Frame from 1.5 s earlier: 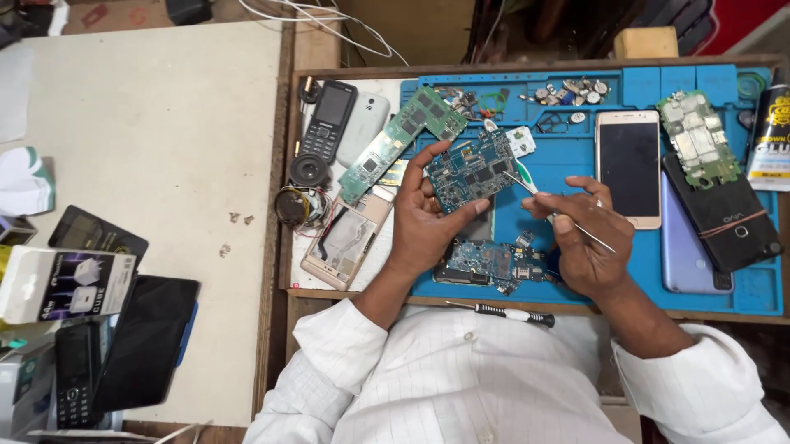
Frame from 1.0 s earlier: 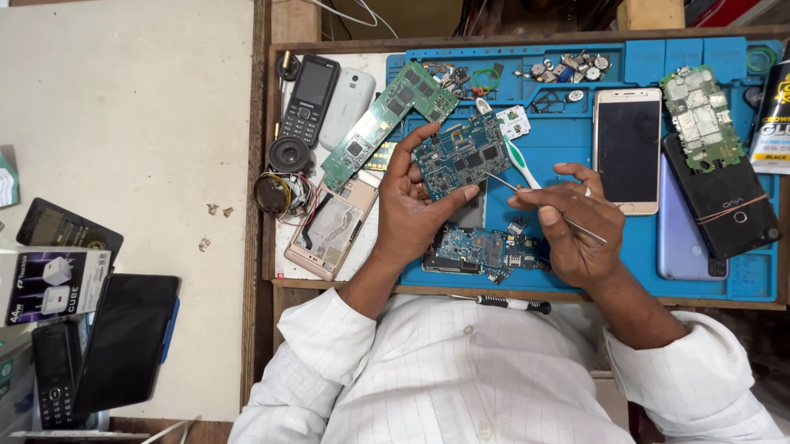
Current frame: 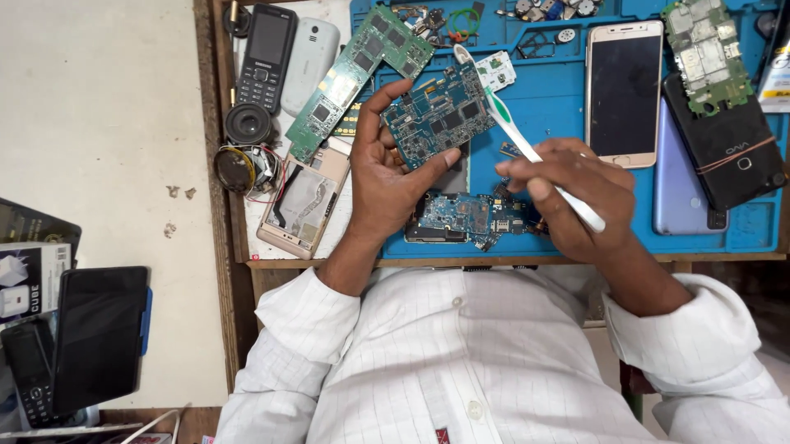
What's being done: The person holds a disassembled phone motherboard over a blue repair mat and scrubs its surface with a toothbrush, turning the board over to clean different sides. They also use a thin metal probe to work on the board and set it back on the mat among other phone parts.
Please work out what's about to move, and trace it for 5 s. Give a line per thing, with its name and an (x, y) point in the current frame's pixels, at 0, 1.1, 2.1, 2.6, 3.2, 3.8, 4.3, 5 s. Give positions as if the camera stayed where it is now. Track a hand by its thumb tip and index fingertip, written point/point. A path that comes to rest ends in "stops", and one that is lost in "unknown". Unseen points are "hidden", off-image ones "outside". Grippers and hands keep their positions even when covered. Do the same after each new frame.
blue phone motherboard: (438, 117) (431, 109) (401, 86) (445, 104) (458, 117) (468, 123) stops
metal tweezers: (559, 192) (502, 264) (659, 261) (639, 129) (556, 160) (557, 150) (552, 158) (567, 162)
black and white screwdriver: hidden hidden (577, 259) (552, 101) stops
left hand: (454, 157)/(406, 83) (447, 147)/(402, 75) (428, 123)/(371, 62) (454, 146)/(415, 70) (467, 159)/(434, 79) (479, 166)/(445, 88) (475, 170)/(445, 98) (476, 169)/(451, 85)
right hand: (534, 182)/(523, 170) (545, 296)/(491, 259) (624, 288)/(611, 250) (574, 138)/(581, 108) (573, 161)/(523, 125) (540, 155)/(536, 129) (537, 157)/(527, 135) (549, 151)/(538, 136)

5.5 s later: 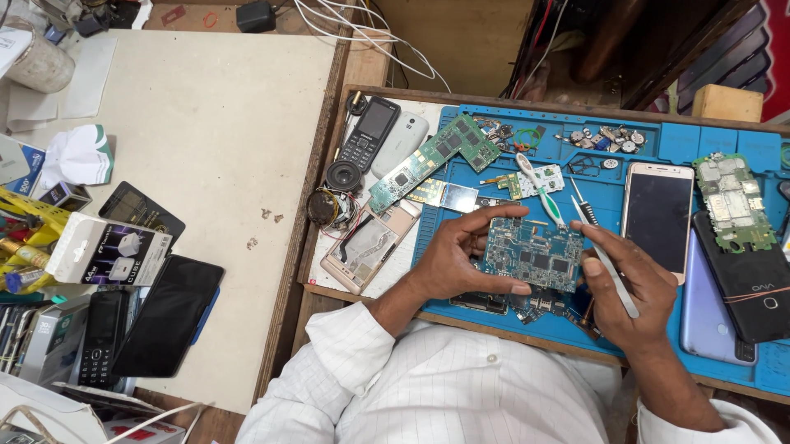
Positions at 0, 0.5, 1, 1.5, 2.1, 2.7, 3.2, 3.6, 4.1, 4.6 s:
blue phone motherboard: (532, 254) (533, 255) (537, 250) (538, 250) (540, 250) (515, 219) (515, 224) (515, 224) (510, 219) (508, 218)
metal tweezers: (605, 258) (594, 255) (601, 257) (605, 261) (606, 263) (613, 250) (599, 277) (591, 275) (588, 278) (600, 273)
left hand: (521, 292)/(527, 209) (520, 293)/(526, 212) (521, 284)/(520, 207) (520, 283)/(520, 207) (522, 289)/(522, 204) (518, 259)/(497, 185) (517, 263)/(495, 190) (516, 262)/(497, 191) (515, 260)/(494, 187) (514, 258)/(490, 186)
right hand: (588, 261)/(589, 228) (547, 308)/(581, 226) (551, 295)/(588, 226) (549, 293)/(591, 227) (551, 294)/(593, 229) (576, 261)/(604, 220) (581, 270)/(573, 247) (570, 268)/(563, 248) (567, 267)/(560, 249) (578, 260)/(572, 243)

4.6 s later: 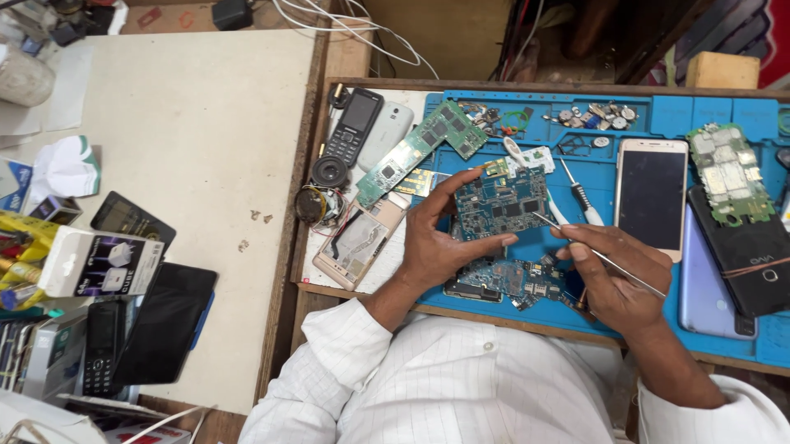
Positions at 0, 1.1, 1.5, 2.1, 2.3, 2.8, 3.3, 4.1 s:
metal tweezers: (599, 255) (602, 255) (602, 255) (581, 261) (584, 259) (597, 253) (605, 246) (597, 251)
right hand: (576, 243)/(569, 227) (576, 240)/(570, 227) (577, 239)/(572, 228) (559, 246)/(555, 234) (559, 244)/(556, 231) (574, 236)/(569, 227) (584, 233)/(579, 217) (574, 239)/(568, 223)

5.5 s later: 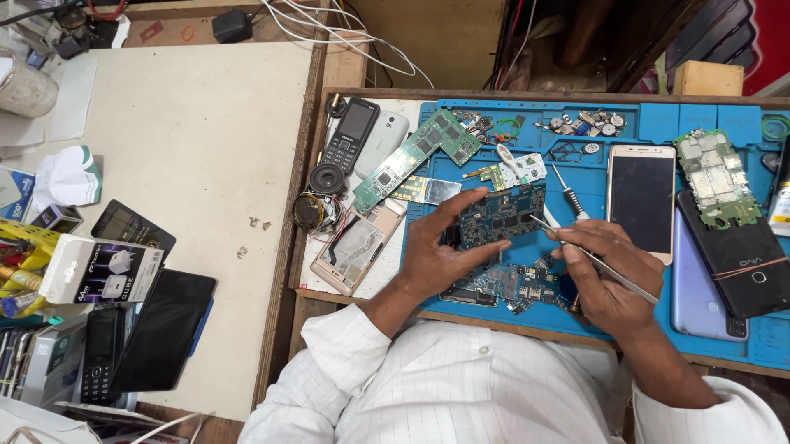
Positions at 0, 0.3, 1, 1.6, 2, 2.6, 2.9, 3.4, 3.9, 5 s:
left hand: (503, 252)/(484, 192) (504, 252)/(489, 196) (506, 257)/(487, 192) (509, 261)/(487, 190) (506, 255)/(478, 186) stops

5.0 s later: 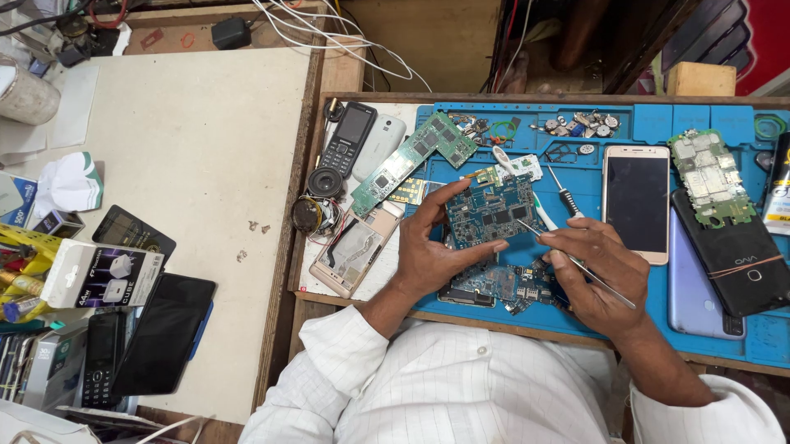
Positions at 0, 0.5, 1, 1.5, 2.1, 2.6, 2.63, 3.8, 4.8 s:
left hand: (500, 250)/(470, 182) (500, 250)/(470, 182) (501, 250)/(473, 182) (502, 252)/(474, 186) (502, 249)/(473, 183) (499, 251)/(476, 189) (499, 251)/(476, 189) (503, 256)/(482, 197) (500, 247)/(469, 180)

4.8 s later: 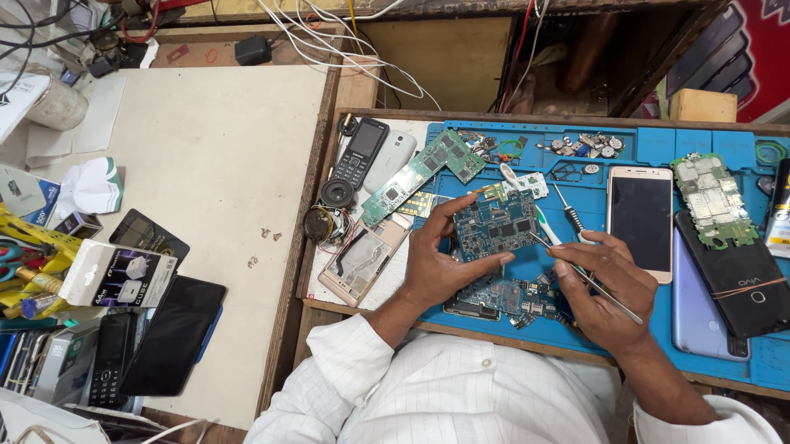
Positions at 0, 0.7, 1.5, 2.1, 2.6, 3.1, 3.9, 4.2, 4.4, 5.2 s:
blue phone motherboard: (495, 223) (502, 234) (520, 264) (531, 261) (529, 261) (547, 245) (558, 236) stops
metal tweezers: (585, 276) (604, 274) (577, 255) (594, 262) (593, 262) (610, 255) (621, 251) stops
left hand: (506, 262)/(476, 195) (510, 271)/(481, 203) (512, 304)/(506, 229) (511, 301)/(509, 224) (507, 300)/(506, 222) (500, 269)/(500, 219) (489, 246)/(494, 231) (491, 247)/(496, 232) (491, 245)/(496, 229) (495, 247)/(503, 221)
right hand: (559, 264)/(557, 252) (581, 261)/(579, 240) (529, 311)/(555, 229) (537, 308)/(567, 234) (535, 308)/(566, 233) (544, 283)/(589, 220) (550, 277)/(602, 219) stops

